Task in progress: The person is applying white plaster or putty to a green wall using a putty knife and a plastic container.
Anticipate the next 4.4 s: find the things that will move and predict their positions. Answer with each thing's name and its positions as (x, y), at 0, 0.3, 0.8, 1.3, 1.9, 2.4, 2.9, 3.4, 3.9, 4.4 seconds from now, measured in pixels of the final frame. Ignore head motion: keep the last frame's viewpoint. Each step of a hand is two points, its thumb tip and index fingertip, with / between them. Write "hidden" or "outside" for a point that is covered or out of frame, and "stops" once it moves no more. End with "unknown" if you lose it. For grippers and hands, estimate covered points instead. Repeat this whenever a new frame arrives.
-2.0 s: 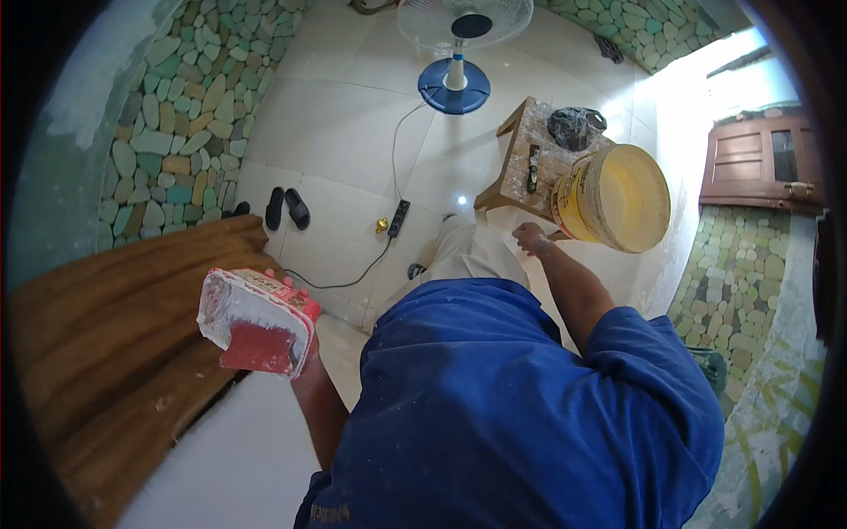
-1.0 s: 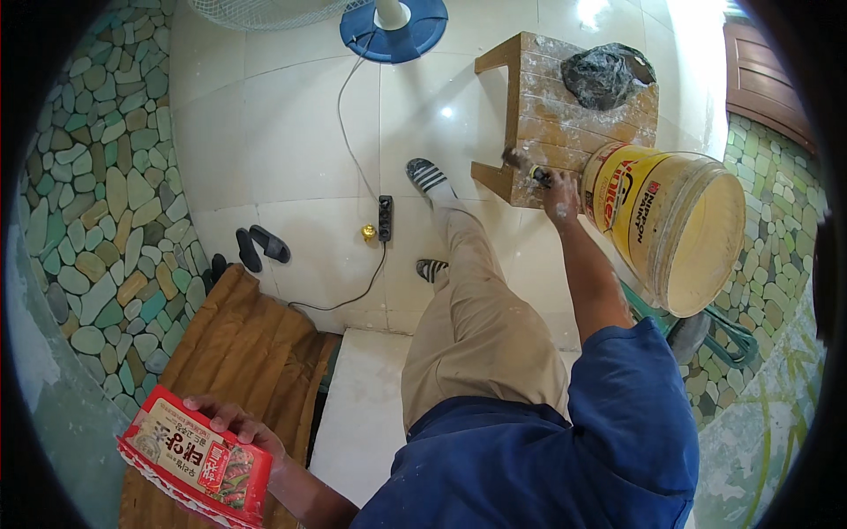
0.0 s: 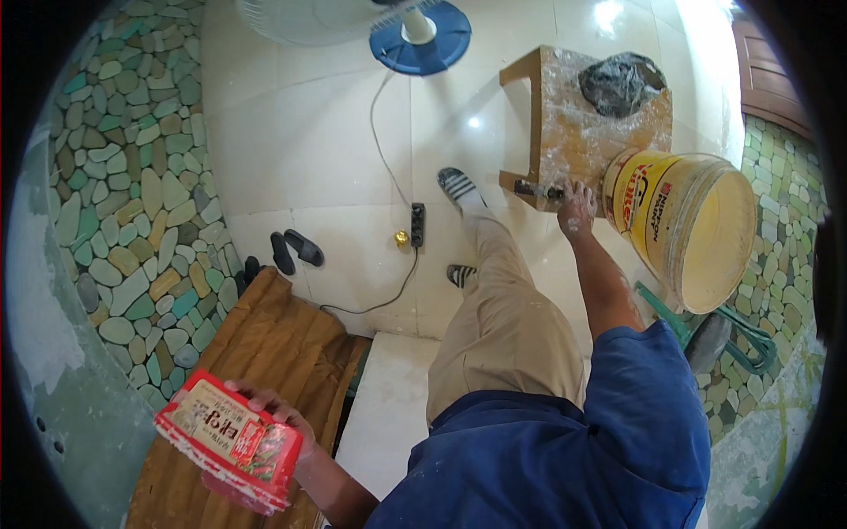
red plastic putty container: (230, 442) (239, 436) (241, 413) (125, 308) (81, 250) (59, 209) (51, 181) (51, 192) (51, 203) (48, 205)
red plastic putty scraper: (236, 493) (237, 472) (257, 432) (142, 322) (57, 278) (36, 205) hidden hidden (35, 191) (38, 194)
left hand: (223, 438)/(221, 379) (227, 445)/(219, 384) (239, 436)/(212, 375) (135, 350)/(109, 301) (84, 283)/(75, 244) (59, 241)/(57, 209) (50, 209)/(50, 185) (48, 221)/(52, 199) (48, 227)/(51, 202) (46, 227)/(45, 205)
right hand: (567, 205)/(566, 181) (549, 199)/(551, 197) (260, 150)/(241, 127) (96, 414)/(83, 363) (54, 278)/(54, 267) (33, 197)/(35, 201) unknown

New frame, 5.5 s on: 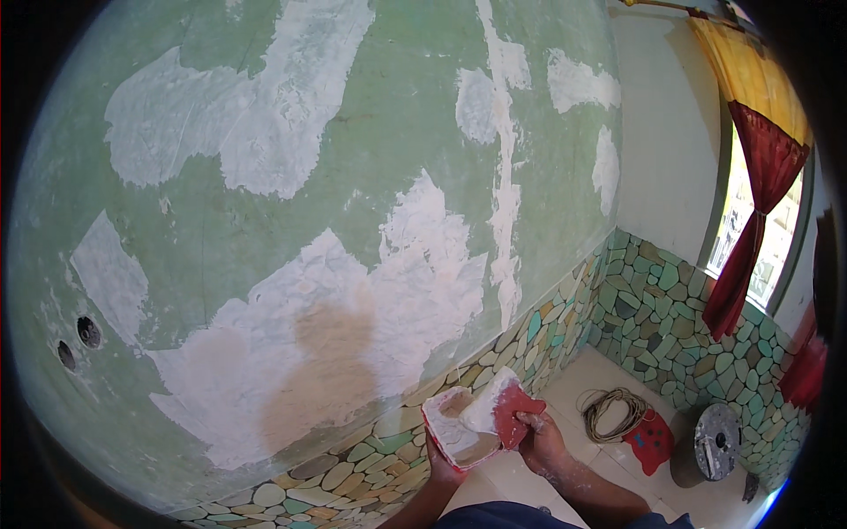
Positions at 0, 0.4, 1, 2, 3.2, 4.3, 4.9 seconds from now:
red plastic putty container: (459, 427) (464, 427) (468, 427) (568, 358) (570, 366) (510, 391) (484, 400)
red plastic putty scraper: (507, 407) (513, 409) (517, 410) (591, 342) (585, 343) (555, 351) (531, 363)
left hand: (430, 417)/(459, 397) (436, 418)/(463, 399) (447, 415)/(471, 396) (570, 348)/(556, 337) (569, 353)/(555, 343) (483, 396)/(497, 374) (454, 401)/(473, 379)
right hand: (521, 414)/(514, 402) (527, 412)/(519, 401) (529, 413)/(522, 405) (601, 342)/(590, 337) (596, 342)/(584, 336) (568, 349)/(553, 341) (545, 361)/(532, 353)

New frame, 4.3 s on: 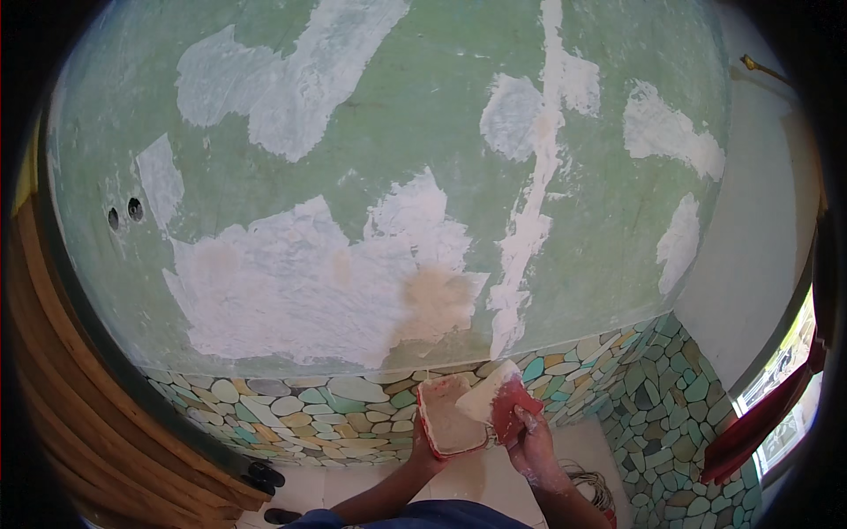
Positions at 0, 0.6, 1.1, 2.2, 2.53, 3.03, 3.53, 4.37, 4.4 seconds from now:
red plastic putty container: (451, 415) (418, 408) (397, 398) (353, 405) (345, 405) (329, 403) (318, 400) (308, 401) (308, 401)
red plastic putty scraper: (507, 402) (473, 400) (490, 313) (359, 164) (386, 142) (434, 109) (367, 148) (326, 243) (328, 248)
left hand: (422, 404)/(450, 393) (391, 393)/(421, 384) (365, 387)/(400, 379) (327, 393)/(354, 385) (320, 394)/(348, 386) (309, 397)/(334, 388) (300, 394)/(326, 385) (289, 395)/(315, 386) (288, 396)/(315, 386)
right hand: (518, 408)/(512, 392) (484, 405)/(480, 391) (499, 308)/(497, 295) (376, 182)/(369, 164) (382, 140)/(390, 141) (433, 114)/(444, 102) (382, 169)/(373, 158) (349, 245)/(339, 233) (350, 250)/(341, 238)

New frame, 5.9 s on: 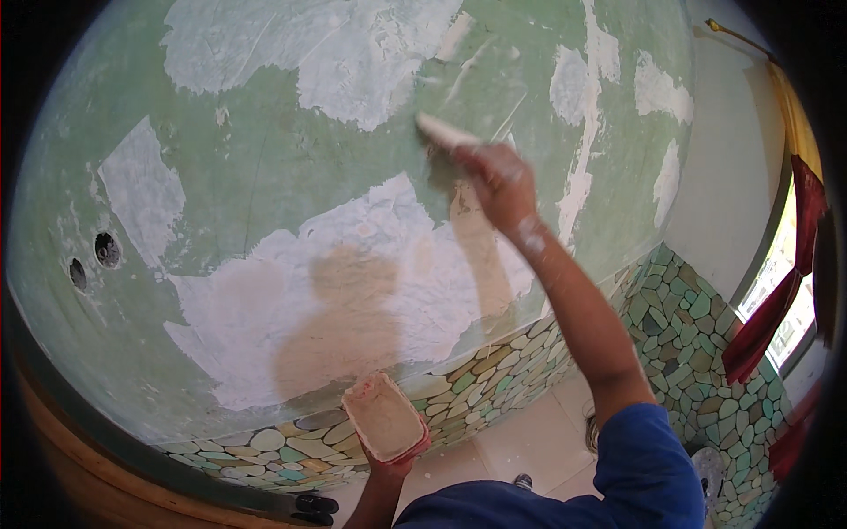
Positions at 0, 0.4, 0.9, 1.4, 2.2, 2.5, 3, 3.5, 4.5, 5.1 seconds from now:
red plastic putty container: (385, 418) (385, 422) (376, 434) (366, 441) (405, 425) (405, 428) (429, 397) (428, 414) (407, 418) (382, 417)
red plastic putty scraper: (450, 140) (427, 218) (442, 193) (512, 316) (546, 340) (553, 344) (466, 377) (441, 416) (468, 390) (537, 282)
left hand: (359, 420)/(391, 401) (366, 424)/(393, 405) (358, 438)/(383, 414) (355, 438)/(374, 418) (387, 420)/(421, 401) (386, 424)/(411, 408) (389, 393)/(421, 375) (390, 403)/(425, 385) (372, 414)/(402, 398) (352, 411)/(379, 398)
right hand: (463, 169)/(458, 149) (458, 230)/(449, 216) (465, 215)/(458, 197) (525, 309)/(521, 303) (561, 332)/(552, 330) (567, 339)/(556, 334) (475, 388)/(470, 375) (443, 431)/(438, 417) (479, 391)/(479, 372) (543, 282)/(541, 267)

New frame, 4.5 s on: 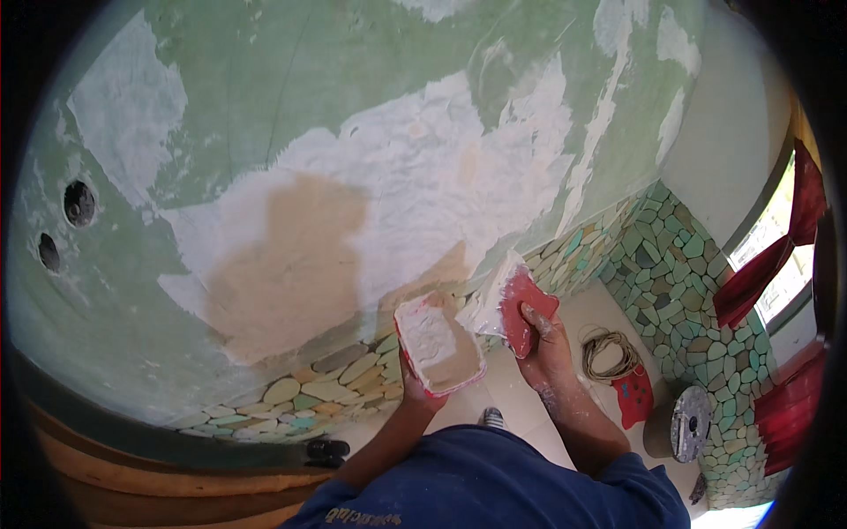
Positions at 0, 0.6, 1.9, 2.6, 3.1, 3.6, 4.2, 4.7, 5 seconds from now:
red plastic putty container: (438, 344) (411, 346) (414, 348) (400, 350) (390, 354) (390, 353) (393, 346) (393, 358) (388, 356)
red plastic putty scraper: (513, 307) (579, 197) outside (439, 75) outside outside (445, 79) outside (449, 132)
left hand: (401, 344)/(430, 323) (378, 343)/(406, 324) (381, 342)/(413, 329) (372, 348)/(401, 328) (364, 348)/(395, 334) (362, 349)/(396, 335) (365, 343)/(397, 331) (366, 354)/(400, 340) (365, 353)/(396, 337)
right hand: (527, 306)/(522, 288) (587, 197)/(581, 182) (548, 11)/outside (481, 93)/(469, 73) outside outside (486, 92)/(472, 76) (584, 12)/outside (480, 150)/(464, 126)

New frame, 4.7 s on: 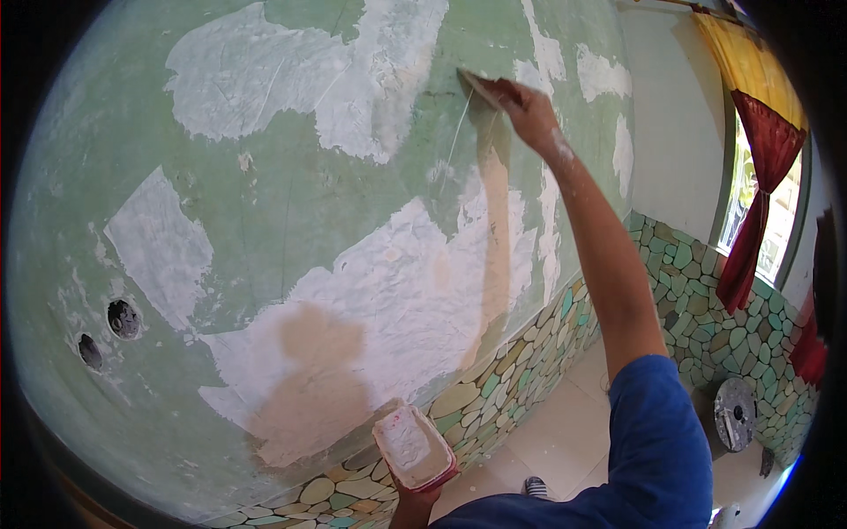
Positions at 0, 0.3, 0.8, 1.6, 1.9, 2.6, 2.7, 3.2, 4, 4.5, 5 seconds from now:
red plastic putty container: (414, 448) (409, 448) (409, 455) (411, 454) (404, 457) (402, 457) (403, 454) (434, 442) (560, 354) (571, 331) (566, 313)
red plastic putty scraper: (484, 90) (415, 249) (507, 105) (451, 120) (393, 268) (475, 176) (440, 219) (536, 309) (646, 293) (649, 283) (620, 191)
left hand: (388, 449)/(417, 432) (387, 448)/(413, 430) (393, 454)/(418, 440) (394, 453)/(422, 438) (392, 453)/(417, 438) (389, 456)/(417, 441) (390, 453)/(418, 438) (420, 439)/(447, 424) (553, 352)/(566, 341) (562, 326)/(577, 319) (563, 308)/(575, 306)
right hand: (500, 99)/(494, 84) (443, 258)/(425, 242) (519, 117)/(516, 102) (470, 144)/(460, 129) (417, 282)/(402, 261) (489, 194)/(486, 176) (462, 238)/(454, 221) (544, 302)/(538, 299) (654, 289)/(647, 290) (656, 280)/(651, 279) (622, 192)/(621, 184)

